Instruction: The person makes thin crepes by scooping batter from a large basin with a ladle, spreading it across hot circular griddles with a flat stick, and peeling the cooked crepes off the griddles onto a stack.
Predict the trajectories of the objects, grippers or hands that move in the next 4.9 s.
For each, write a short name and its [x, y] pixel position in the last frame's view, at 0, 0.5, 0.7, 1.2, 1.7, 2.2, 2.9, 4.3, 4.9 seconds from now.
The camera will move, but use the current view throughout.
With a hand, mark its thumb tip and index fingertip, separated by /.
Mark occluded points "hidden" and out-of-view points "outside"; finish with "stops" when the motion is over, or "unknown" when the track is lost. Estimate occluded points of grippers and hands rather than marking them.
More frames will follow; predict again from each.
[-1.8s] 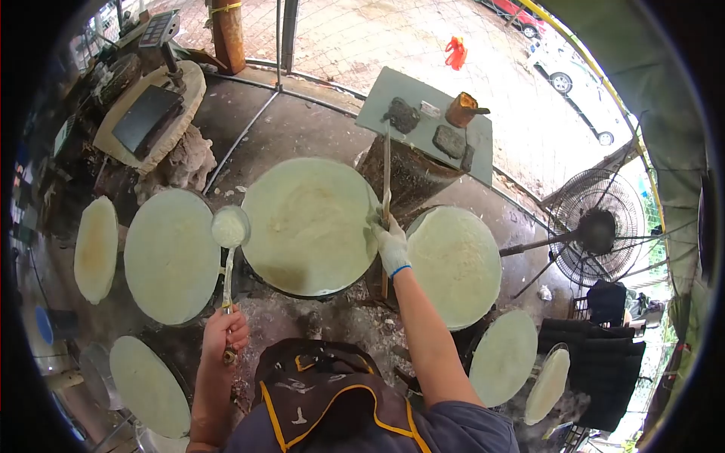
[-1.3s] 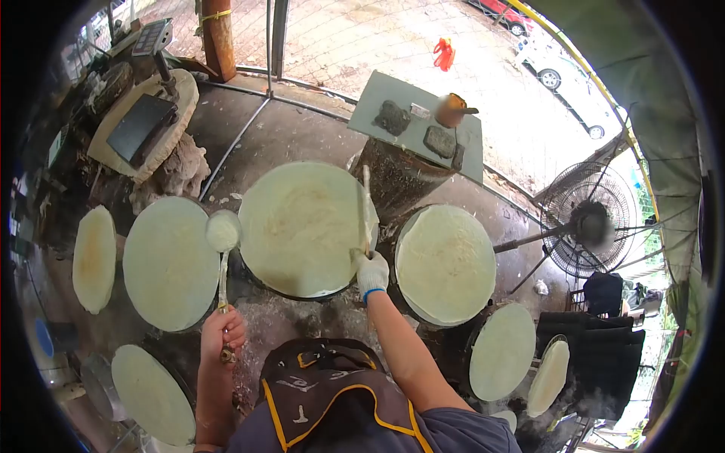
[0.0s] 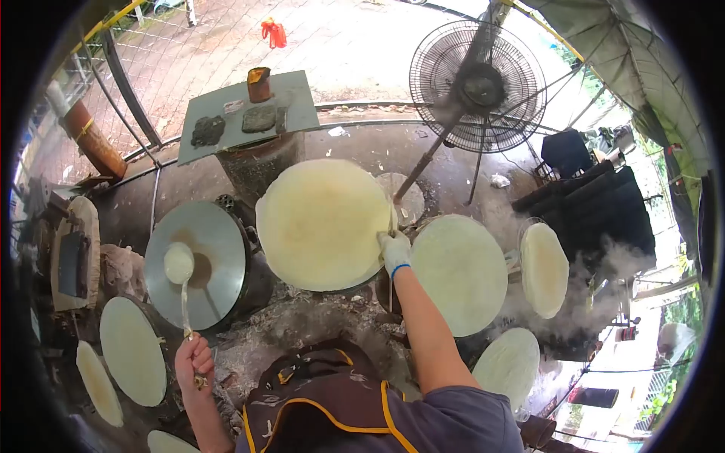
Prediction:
long-handled metal ladle: [185, 297] [256, 289] [243, 277] [252, 280] [391, 281] [405, 292] outside hidden outside
flat spreading stick with wooden handle: [393, 232] [399, 242] [399, 209] [528, 229] [589, 247] [540, 270] outside hidden [308, 409]
thin round crepe: [324, 224] [328, 225] [327, 219] [432, 223] [590, 247] [545, 268] stops
left hand: [192, 337]/[194, 337] [253, 336]/[257, 335] [241, 325]/[243, 324] [262, 321]/[258, 324] [381, 315]/[380, 321] [401, 333]/[399, 340] outside unknown
right hand: [380, 232]/[385, 232] [388, 237]/[394, 235] [381, 214]/[382, 214] [510, 230]/[505, 225] [602, 267]/[603, 261] [542, 282]/[545, 278] outside unknown

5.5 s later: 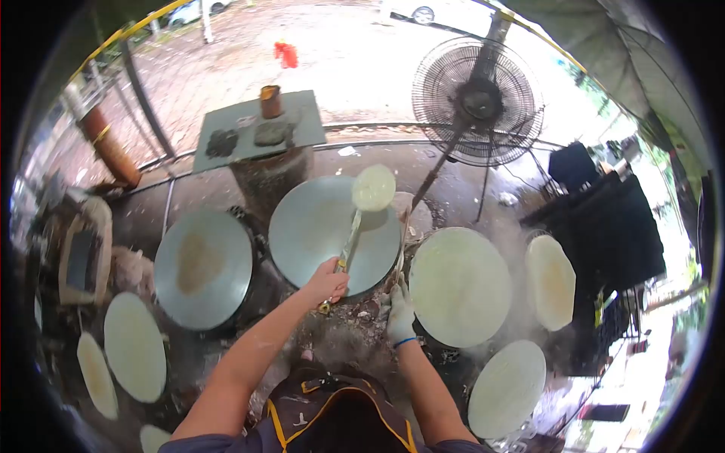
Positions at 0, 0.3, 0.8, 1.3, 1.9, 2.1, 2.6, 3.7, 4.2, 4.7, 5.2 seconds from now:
long-handled metal ladle: [356, 223] [355, 220] [323, 190] [299, 191] [267, 212] [265, 225] [237, 236] [302, 295] [258, 285] [165, 289] [172, 316]
flat spreading stick with wooden handle: [402, 263] [383, 260] [357, 229] [352, 235] [353, 222] [322, 224] [351, 223] [349, 254] [364, 293] [281, 301] [316, 322]
left hand: [349, 278]/[346, 271] [328, 251]/[329, 242] [292, 222]/[297, 213] [258, 218]/[272, 199] [225, 254]/[236, 233] [224, 269]/[233, 248] [244, 293]/[239, 285] [294, 357]/[286, 344] [250, 342]/[245, 328] [179, 351]/[182, 344] [190, 376]/[186, 369]
right hand: [395, 288]/[399, 277] [374, 287]/[385, 282] [354, 252]/[358, 248] [345, 249]/[353, 244] [354, 242]/[356, 238] [334, 239]/[333, 239] [360, 229]/[356, 226] [372, 257]/[367, 259] [362, 309]/[359, 305] [271, 317]/[277, 311] [311, 326]/[311, 329]

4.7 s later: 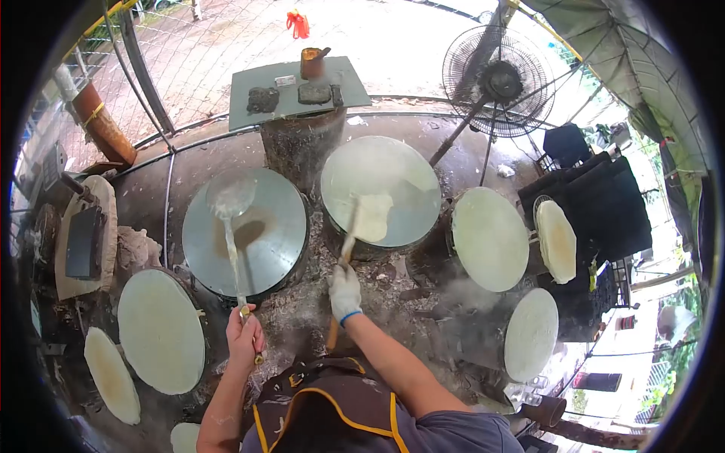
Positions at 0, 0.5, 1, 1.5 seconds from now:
long-handled metal ladle: [231, 243] [241, 275] [350, 278] [406, 247]
flat spreading stick with wooden handle: [347, 251] [386, 268] [431, 249] [432, 270]
left hand: [252, 316]/[253, 307] [268, 344]/[260, 337] [365, 329]/[364, 323] [416, 309]/[415, 303]
right hand: [338, 268]/[340, 263] [383, 272]/[378, 277] [437, 270]/[433, 268] [450, 283]/[444, 281]

